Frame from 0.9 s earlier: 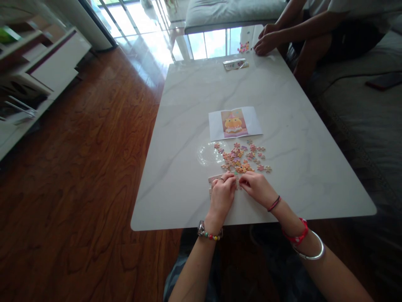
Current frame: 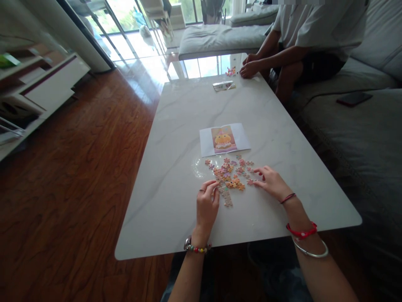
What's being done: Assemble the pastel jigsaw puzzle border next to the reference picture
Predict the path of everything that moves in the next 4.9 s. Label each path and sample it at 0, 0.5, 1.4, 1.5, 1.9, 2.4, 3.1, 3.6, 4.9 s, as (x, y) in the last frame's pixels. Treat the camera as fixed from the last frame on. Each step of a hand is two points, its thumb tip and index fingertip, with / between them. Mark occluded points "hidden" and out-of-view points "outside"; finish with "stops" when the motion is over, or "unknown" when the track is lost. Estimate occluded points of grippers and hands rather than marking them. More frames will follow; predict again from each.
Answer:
peach jigsaw piece: (208, 163) (208, 163) (208, 163) (208, 163) (206, 163) (230, 171) (247, 161) hidden hidden
left hand: (217, 190)/(221, 185) (209, 182)/(212, 177) (199, 179)/(201, 172) (197, 178)/(200, 172) (196, 180)/(199, 173) (203, 185)/(206, 178) (198, 184)/(201, 178) (193, 185)/(195, 179) (195, 186)/(198, 180)
right hand: (255, 182)/(253, 174) (241, 169)/(239, 165) (224, 161)/(222, 157) (218, 162)/(216, 157) (206, 161)/(207, 161) (228, 175)/(227, 171) (248, 163)/(245, 161) (234, 164)/(231, 165) (234, 159)/(232, 159)

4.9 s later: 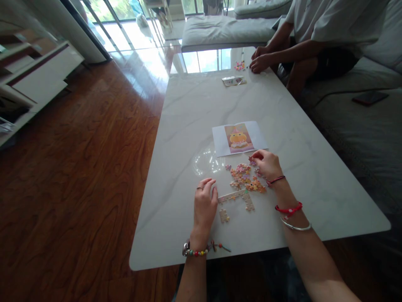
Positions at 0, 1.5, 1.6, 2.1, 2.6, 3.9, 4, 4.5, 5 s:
pastel pink jigsaw piece: (251, 159) (245, 160) (246, 161) (240, 189) (253, 207) (252, 211) (253, 212) (283, 176) (283, 175)
left hand: (215, 188)/(217, 181) (215, 187)/(217, 181) (216, 187)/(218, 181) (240, 191)/(240, 190) (239, 199)/(240, 194) (250, 208)/(253, 206) (250, 206)/(252, 205) (242, 188)/(243, 186) (238, 182)/(240, 178)
right hand: (254, 159)/(251, 159) (248, 161)/(244, 157) (248, 162)/(244, 160) (240, 197)/(243, 192) (256, 213)/(255, 210) (256, 213)/(257, 214) (256, 214)/(256, 214) (287, 177)/(287, 177) (280, 167)/(277, 164)

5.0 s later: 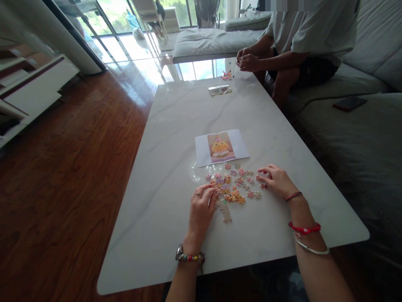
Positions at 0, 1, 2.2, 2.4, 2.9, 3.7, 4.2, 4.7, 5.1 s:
pink patterned jigsaw piece: (259, 178) (259, 179) (232, 227) (233, 226) (259, 188) hidden hidden hidden hidden
left hand: (215, 195)/(218, 191) (209, 195)/(212, 191) (214, 220)/(218, 215) (219, 222)/(225, 215) (216, 217)/(222, 209) (213, 192)/(202, 176) (205, 192)/(193, 177) (202, 192)/(192, 178) (199, 193)/(190, 179)
right hand: (260, 177)/(258, 174) (260, 178)/(260, 179) (232, 228)/(238, 234) (232, 226)/(240, 233) (258, 188)/(260, 195) (237, 175)/(234, 169) (236, 171)/(231, 165) (229, 175)/(224, 173) (228, 172)/(224, 173)

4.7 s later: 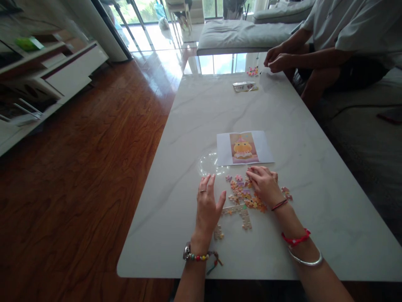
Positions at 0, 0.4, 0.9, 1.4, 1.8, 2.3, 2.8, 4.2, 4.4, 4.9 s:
pink jigsaw edge piece: (249, 171) (250, 173) (257, 217) (255, 233) (251, 227) (248, 232) stops
left hand: (223, 192)/(215, 176) (221, 192)/(213, 177) (238, 221)/(243, 213) (243, 239)/(246, 228) (243, 235)/(249, 226) (243, 237)/(248, 233) (245, 237)/(248, 234) (243, 237)/(248, 230) (247, 235)/(248, 233) (247, 233)/(247, 233)
right hand: (251, 178)/(246, 175) (252, 175)/(246, 175) (258, 224)/(255, 219) (256, 235)/(258, 238) (255, 239)/(253, 230) (250, 238)/(248, 236) (251, 238)/(247, 237) (251, 236)/(248, 232) (250, 235)/(249, 236) (255, 235)/(254, 230)

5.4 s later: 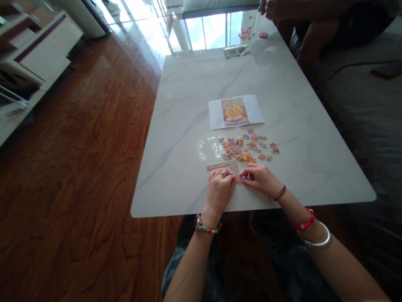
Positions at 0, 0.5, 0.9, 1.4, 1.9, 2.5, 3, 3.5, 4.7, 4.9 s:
left hand: (236, 179)/(236, 180) (233, 178)/(236, 178) (229, 178)/(233, 175) (225, 155)/(215, 138) (220, 151)/(207, 134) stops
right hand: (240, 180)/(242, 180) (241, 182)/(240, 178) (241, 182)/(240, 176) (269, 130)/(271, 120) (272, 129)/(272, 122) (272, 130)/(269, 128) (266, 135)/(264, 134) (263, 137)/(262, 136) (262, 137)/(259, 136) (262, 137)/(259, 136)

